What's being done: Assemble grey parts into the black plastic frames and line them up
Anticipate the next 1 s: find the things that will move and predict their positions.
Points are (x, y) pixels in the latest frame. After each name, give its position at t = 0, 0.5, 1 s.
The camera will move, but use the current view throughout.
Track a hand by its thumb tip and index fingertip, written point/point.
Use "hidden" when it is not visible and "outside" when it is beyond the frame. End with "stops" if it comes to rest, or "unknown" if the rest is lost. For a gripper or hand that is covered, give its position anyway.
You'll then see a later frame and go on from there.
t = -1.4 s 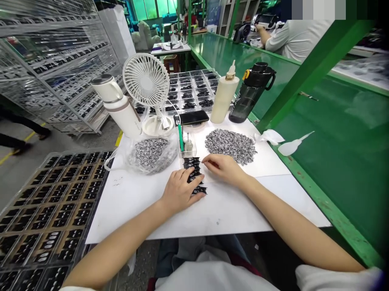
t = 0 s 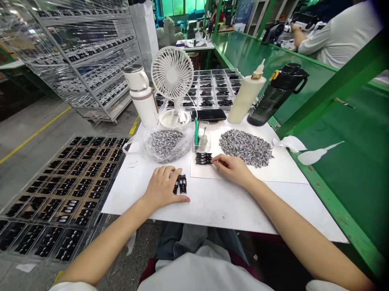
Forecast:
bunch of black plastic frames: (180, 184) (178, 183) (173, 179)
left hand: (190, 201)/(181, 171) (189, 196)/(178, 176) (183, 189)/(171, 174)

